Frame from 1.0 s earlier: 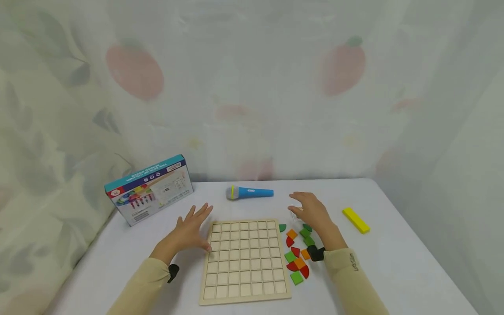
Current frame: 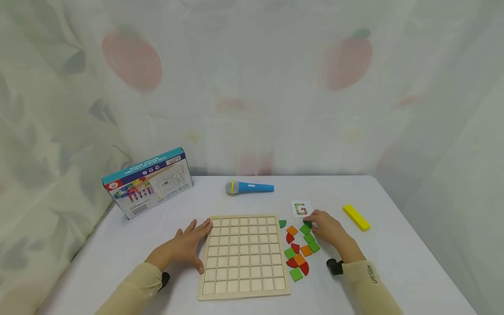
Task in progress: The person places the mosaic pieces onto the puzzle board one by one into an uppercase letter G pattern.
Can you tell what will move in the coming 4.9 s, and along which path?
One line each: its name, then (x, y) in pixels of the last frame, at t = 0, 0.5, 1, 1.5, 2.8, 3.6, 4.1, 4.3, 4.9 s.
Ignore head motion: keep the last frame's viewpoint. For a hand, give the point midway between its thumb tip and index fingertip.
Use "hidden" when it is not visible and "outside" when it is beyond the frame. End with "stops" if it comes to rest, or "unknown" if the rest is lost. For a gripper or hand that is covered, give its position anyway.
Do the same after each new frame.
dark green quarter-circle tile: (308, 224) (311, 224) (309, 223) (263, 212) (225, 231) stops
right hand: (303, 226) (303, 229) (304, 226) (258, 215) (217, 234) (266, 218) (298, 224) (298, 230) (297, 232)

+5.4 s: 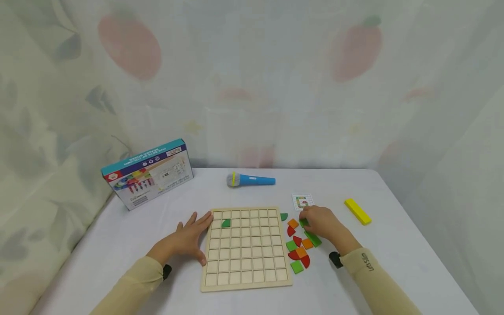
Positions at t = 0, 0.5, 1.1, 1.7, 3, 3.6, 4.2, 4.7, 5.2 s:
light green square tile: (304, 222) (275, 212) (236, 221) stops
orange square tile: (294, 224) (294, 224) (294, 224) (294, 224) (294, 223) (294, 222) (274, 218) (253, 221) (246, 222)
right hand: (297, 228) (269, 215) (231, 225) (229, 227) (287, 228) (289, 227) (268, 221) (248, 224) (241, 225)

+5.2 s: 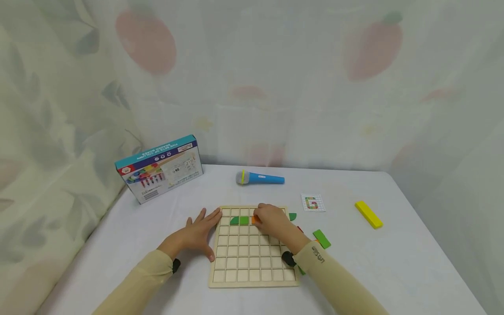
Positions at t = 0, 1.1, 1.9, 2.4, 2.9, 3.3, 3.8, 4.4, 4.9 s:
dark green quarter-circle tile: (293, 216) hidden (294, 216) (297, 216) (293, 212) (271, 214) (264, 218) stops
right hand: (250, 223) (273, 214) (285, 219) (290, 220) (283, 216) (262, 218) (254, 222) (257, 219) (290, 219)

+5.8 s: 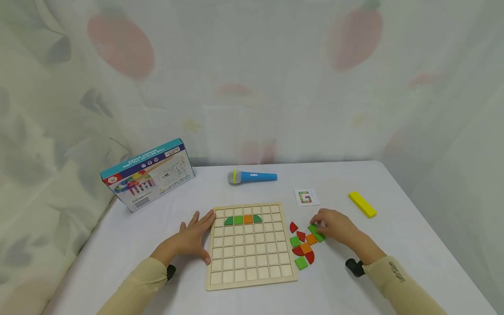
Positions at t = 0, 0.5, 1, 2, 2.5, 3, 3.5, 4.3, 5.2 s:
light green square tile: (313, 229) (313, 229) (313, 228) (279, 214) (237, 222) (227, 229) stops
right hand: (309, 230) (308, 228) (306, 232) (271, 218) (230, 227) (222, 233) (222, 234) (237, 224) (299, 238)

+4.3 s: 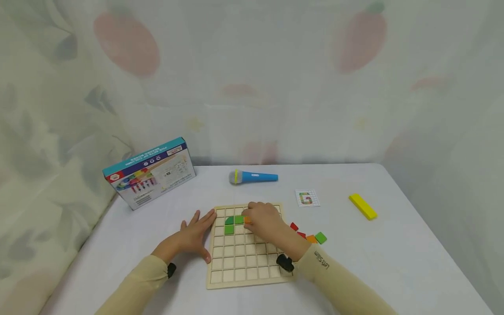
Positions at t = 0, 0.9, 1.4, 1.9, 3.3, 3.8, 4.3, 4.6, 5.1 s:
orange square tile: (311, 239) (312, 238) (312, 238) (294, 222) (228, 240) stops
right hand: (238, 224) (299, 238) (305, 243) (288, 226) (223, 242) (222, 243) (238, 232) (266, 226) (307, 234)

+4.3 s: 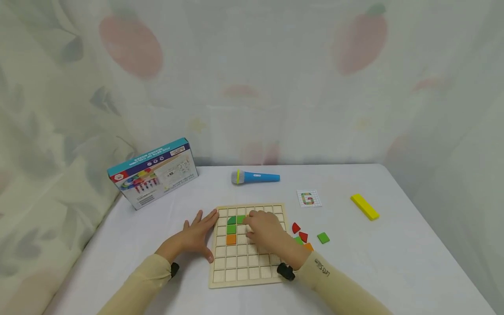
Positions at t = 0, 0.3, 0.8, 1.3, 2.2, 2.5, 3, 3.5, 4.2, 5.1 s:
light green square tile: (323, 238) (323, 238) (323, 238) (324, 238) (270, 234) (251, 239) (231, 250) stops
right hand: (239, 232) (267, 226) (308, 234) (319, 242) (265, 237) (246, 241) (227, 253) (226, 253) (231, 248) (291, 231)

